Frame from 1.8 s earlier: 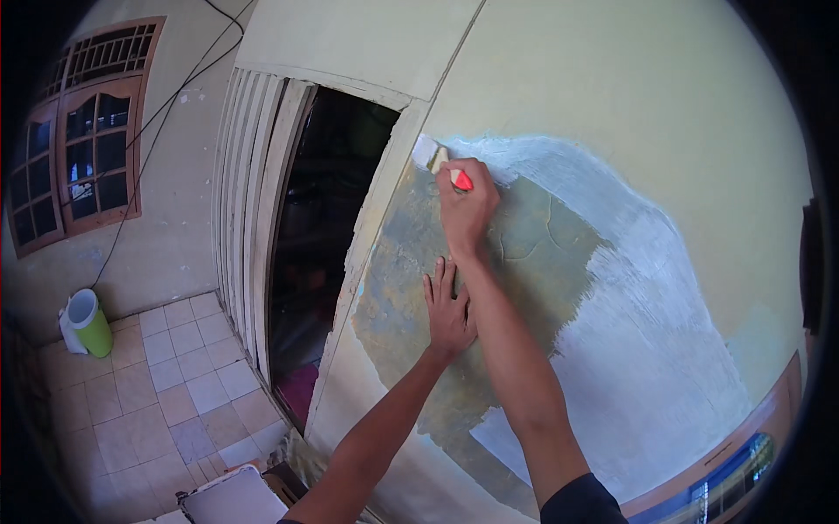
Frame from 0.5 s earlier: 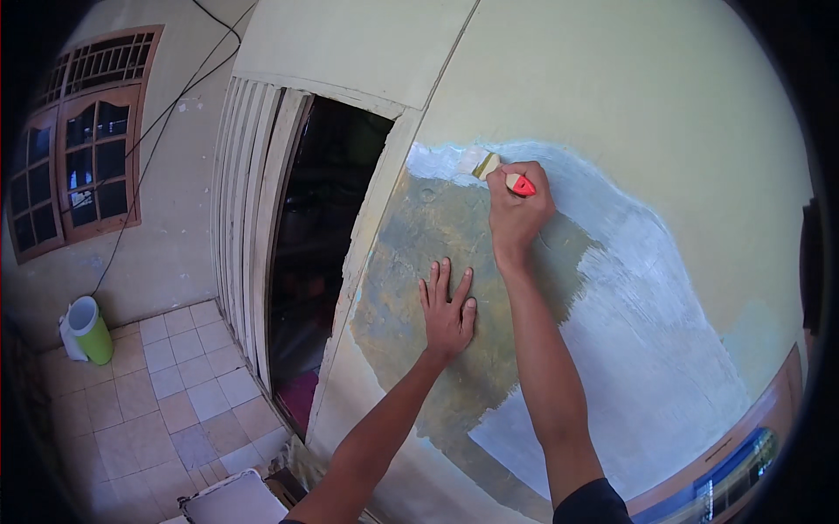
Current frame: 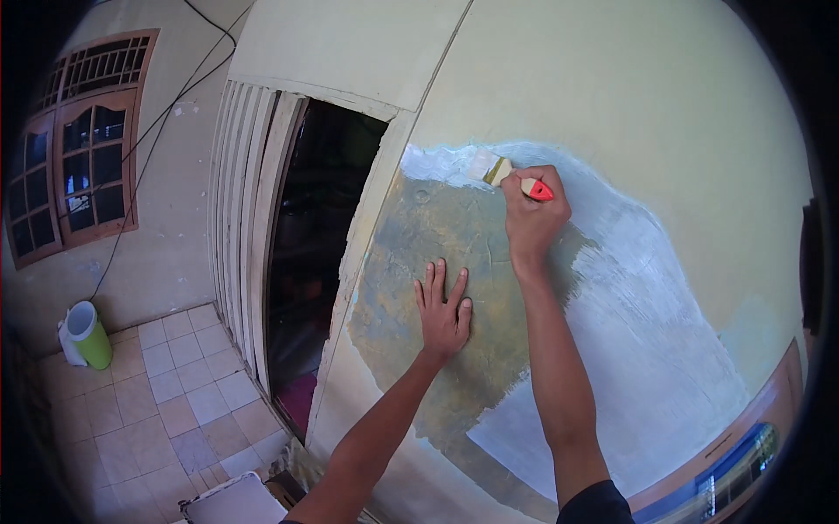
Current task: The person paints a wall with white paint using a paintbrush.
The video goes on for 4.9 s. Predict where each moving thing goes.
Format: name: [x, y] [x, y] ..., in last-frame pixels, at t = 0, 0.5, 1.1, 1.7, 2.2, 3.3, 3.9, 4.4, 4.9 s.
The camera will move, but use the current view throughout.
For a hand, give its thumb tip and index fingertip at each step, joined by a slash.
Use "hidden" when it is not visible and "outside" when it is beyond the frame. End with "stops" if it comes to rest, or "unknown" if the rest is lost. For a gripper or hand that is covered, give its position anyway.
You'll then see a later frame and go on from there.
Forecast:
wooden paintbrush with red tip: [509, 176] [538, 176] [591, 209] [509, 185] [610, 253] [598, 256] [548, 214] [552, 213] [618, 269]
right hand: [511, 178]/[522, 179] [543, 179]/[552, 180] [598, 215]/[605, 221] [514, 192]/[521, 192] [608, 260]/[618, 262] [600, 274]/[611, 276] [554, 222]/[564, 216] [560, 222]/[567, 222] [626, 282]/[634, 283]

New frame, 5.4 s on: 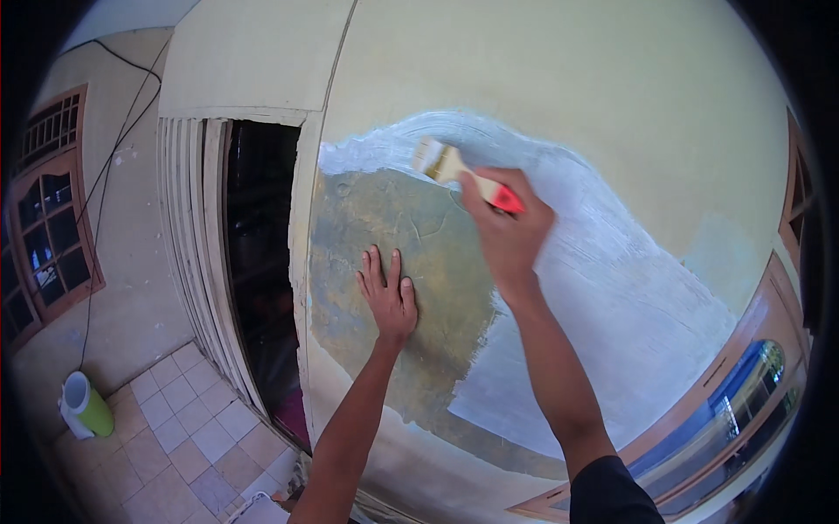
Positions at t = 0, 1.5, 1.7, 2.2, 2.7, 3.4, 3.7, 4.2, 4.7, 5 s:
wooden paintbrush with red tip: [459, 172] [458, 180] [503, 199] [592, 250] [534, 215] [558, 198] [534, 179] [536, 227] [519, 239] [572, 250]
right hand: [468, 181]/[482, 175] [476, 205]/[481, 198] [520, 229]/[525, 223] [595, 274]/[606, 274] [545, 224]/[552, 227] [565, 207]/[574, 210] [546, 184]/[555, 191] [549, 230]/[560, 233] [533, 254]/[544, 255] [573, 257]/[579, 263]

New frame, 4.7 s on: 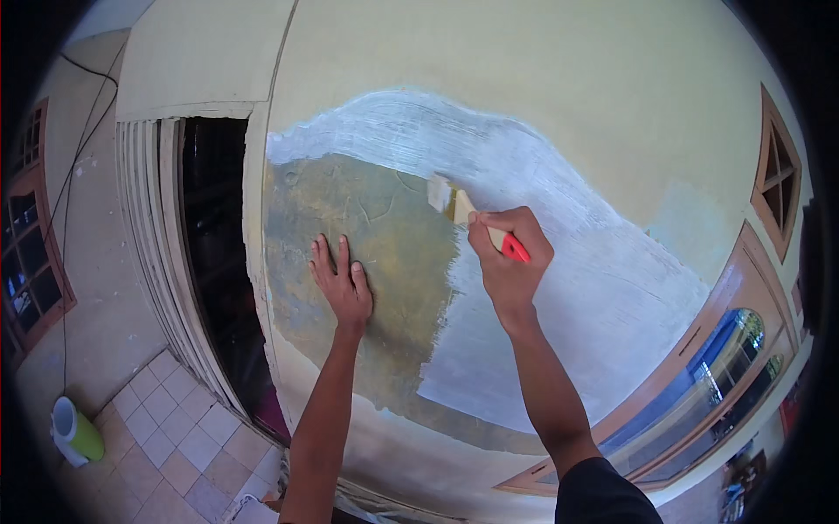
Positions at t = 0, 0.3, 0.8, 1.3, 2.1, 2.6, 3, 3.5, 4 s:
wooden paintbrush with red tip: [471, 215] [526, 224] [457, 143] [452, 147] [480, 180] [500, 188] [414, 153] [375, 142] [286, 151]
right hand: [486, 230]/[498, 230] [528, 231]/[534, 236] [475, 170]/[474, 164] [465, 155]/[475, 151] [489, 185]/[503, 191] [506, 191]/[516, 196] [418, 164]/[440, 161] [378, 148]/[391, 147] [289, 153]/[297, 149]

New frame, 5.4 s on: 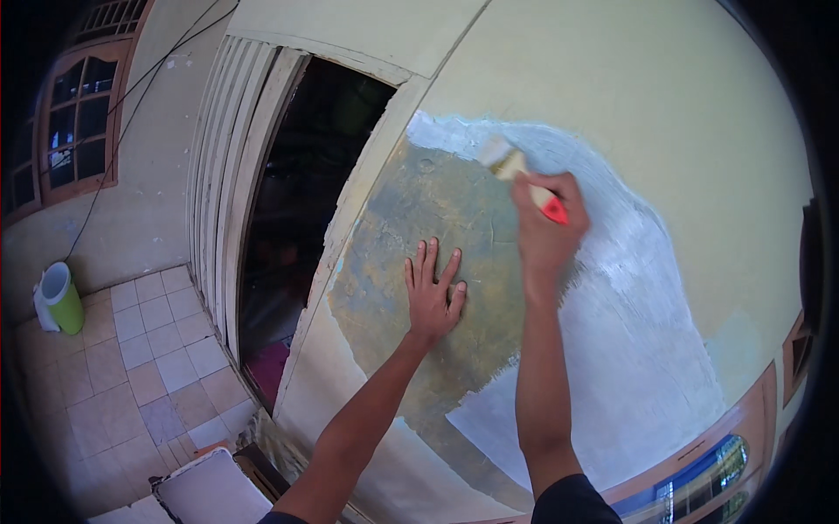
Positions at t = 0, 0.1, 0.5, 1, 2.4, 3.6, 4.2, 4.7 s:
wooden paintbrush with red tip: [518, 173] [492, 162] [545, 196] [514, 179] [559, 207] [494, 154] [529, 158] [577, 181]
right hand: [516, 179]/[526, 180] [501, 174]/[512, 175] [551, 204]/[561, 212] [528, 212]/[524, 201] [564, 226]/[577, 222] [499, 158]/[509, 162] [532, 160]/[541, 163] [572, 189]/[581, 191]

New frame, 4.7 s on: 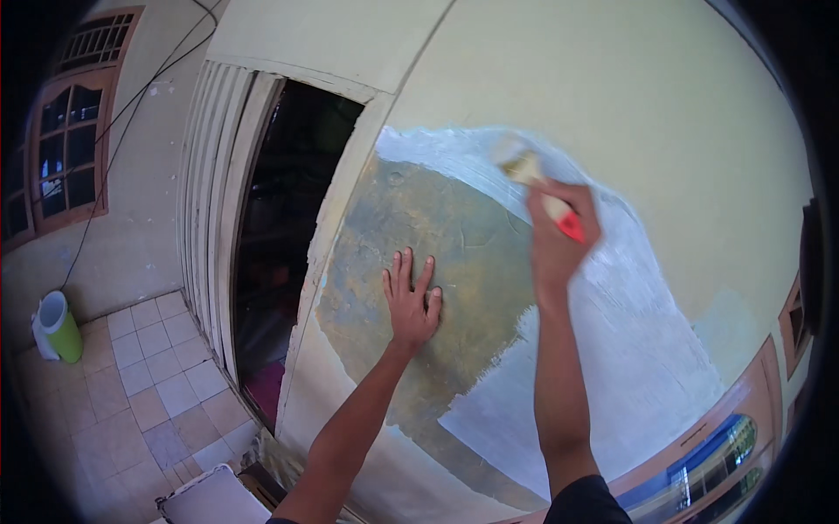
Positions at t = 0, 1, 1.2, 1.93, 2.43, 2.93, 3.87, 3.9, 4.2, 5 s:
wooden paintbrush with red tip: [534, 178] [541, 223] [607, 275] [594, 215] [636, 233] [573, 202] [629, 276] [619, 258] [645, 285] [593, 244]
right hand: [530, 187]/[538, 188] [546, 231]/[552, 233] [606, 273]/[613, 278] [600, 224]/[608, 228] [646, 233]/[649, 242] [572, 210]/[583, 214] [626, 264]/[633, 269] [618, 258]/[624, 263] [646, 287]/[652, 294] [596, 260]/[605, 260]

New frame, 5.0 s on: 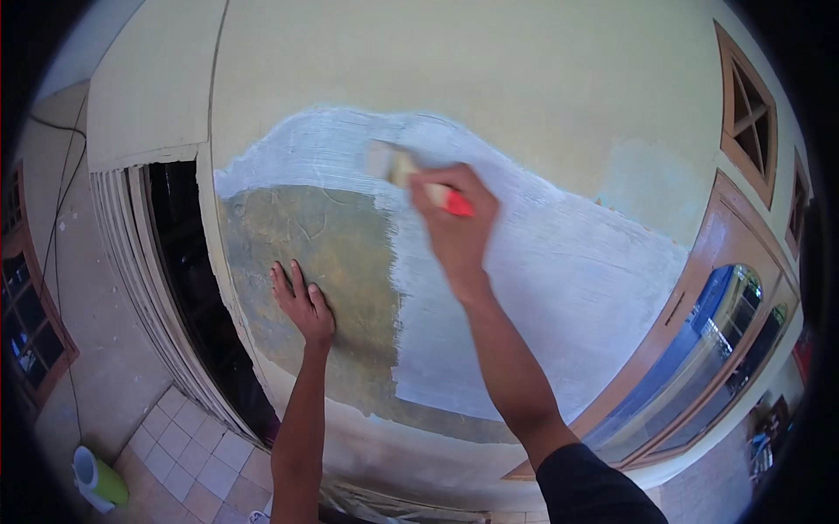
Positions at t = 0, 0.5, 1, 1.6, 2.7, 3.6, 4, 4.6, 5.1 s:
wooden paintbrush with red tip: [413, 176] [375, 184] [312, 166] [323, 160] [483, 174] [386, 155] [389, 137] [318, 162] [338, 165]
right hand: [426, 189]/[434, 185] [384, 195]/[396, 189] [335, 171]/[342, 167] [337, 163]/[344, 164] [482, 162]/[493, 168] [381, 153]/[387, 149] [393, 138]/[400, 136] [325, 160]/[330, 160] [348, 170]/[351, 167]

